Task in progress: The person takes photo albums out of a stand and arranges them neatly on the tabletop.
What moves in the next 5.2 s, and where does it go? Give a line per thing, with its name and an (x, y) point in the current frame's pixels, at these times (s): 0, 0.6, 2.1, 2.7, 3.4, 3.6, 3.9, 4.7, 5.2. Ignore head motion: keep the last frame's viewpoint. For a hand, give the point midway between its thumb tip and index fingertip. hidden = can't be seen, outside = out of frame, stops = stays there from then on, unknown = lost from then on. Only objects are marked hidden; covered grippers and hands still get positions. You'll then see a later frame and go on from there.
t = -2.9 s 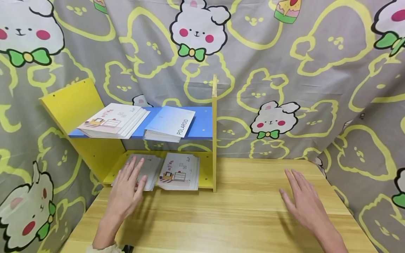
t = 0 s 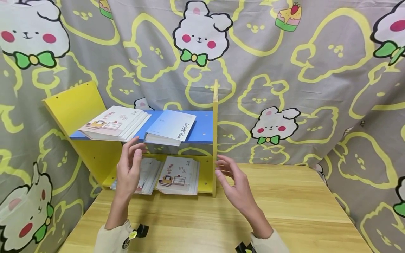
left hand: (138, 146) (140, 140) (142, 132) (144, 130) (146, 127) (147, 128) (150, 128) (151, 131) (151, 134)
right hand: (217, 165) (204, 157) (187, 144) (185, 140) (182, 136) (181, 136) (182, 135) (181, 140) (183, 145)

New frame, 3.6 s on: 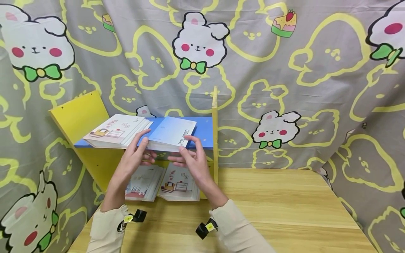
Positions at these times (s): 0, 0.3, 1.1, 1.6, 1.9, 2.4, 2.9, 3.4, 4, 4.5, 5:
blue and white Polaroid photo album: (171, 133) (172, 133) (173, 134) (175, 133) (176, 133) (176, 136) (174, 138) (176, 142) (182, 149) (187, 153) (194, 156)
left hand: (148, 134) (151, 134) (152, 137) (151, 140) (151, 142) (152, 149) (151, 154) (154, 159) (159, 168) (164, 172) (172, 175)
right hand: (181, 141) (182, 140) (181, 145) (183, 150) (184, 152) (188, 156) (189, 156) (193, 160) (200, 167) (205, 171) (213, 174)

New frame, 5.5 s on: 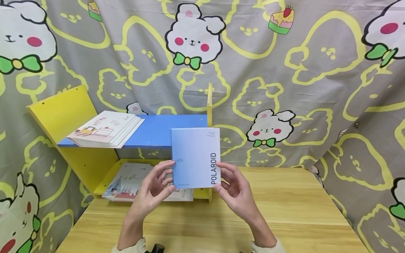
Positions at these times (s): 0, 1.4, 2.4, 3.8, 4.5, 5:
blue and white Polaroid photo album: (196, 158) (219, 158) (238, 160) (253, 158) (264, 158) (273, 157)
left hand: (173, 177) (197, 176) (215, 178) (231, 176) (242, 175) (250, 174)
right hand: (216, 176) (240, 178) (261, 180) (278, 179) (290, 178) (298, 178)

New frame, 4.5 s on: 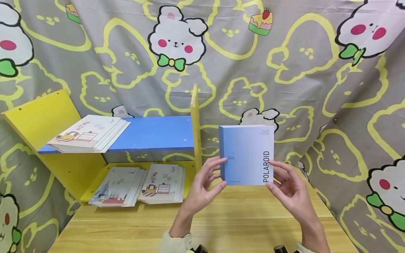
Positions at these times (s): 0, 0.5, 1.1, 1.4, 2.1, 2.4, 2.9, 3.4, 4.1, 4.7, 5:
blue and white Polaroid photo album: (247, 155) (255, 154) (261, 154) (265, 153) (274, 152) (277, 152) (282, 152) (284, 152) (284, 152) stops
left hand: (227, 173) (234, 172) (241, 171) (246, 170) (254, 169) (257, 169) (262, 168) (266, 167) stops
right hand: (272, 174) (280, 173) (286, 173) (291, 173) (300, 172) (303, 172) (308, 171) (310, 171) (310, 171) (307, 171) (306, 172)

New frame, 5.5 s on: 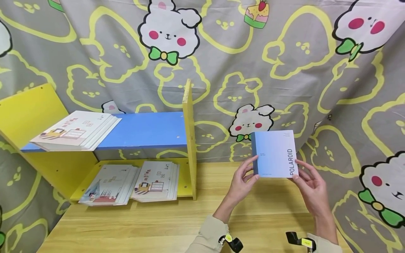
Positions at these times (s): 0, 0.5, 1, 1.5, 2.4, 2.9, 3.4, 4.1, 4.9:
blue and white Polaroid photo album: (275, 154) (272, 156) (272, 158) (272, 160) (270, 165) (270, 167) (270, 169) (268, 170) (268, 174)
left hand: (260, 167) (259, 169) (259, 170) (260, 172) (258, 176) (258, 178) (259, 179) (258, 181) (258, 182)
right hand: (298, 169) (295, 171) (294, 171) (293, 173) (290, 176) (288, 178) (289, 179) (288, 180) (288, 182)

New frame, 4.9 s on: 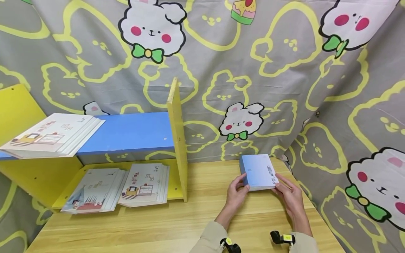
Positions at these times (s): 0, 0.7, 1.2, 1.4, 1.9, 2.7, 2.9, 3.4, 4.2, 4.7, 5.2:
right hand: (278, 180) (280, 181) (280, 181) (280, 181) (278, 183) (278, 186) (278, 186) (280, 185) (284, 181) (283, 175) (281, 171)

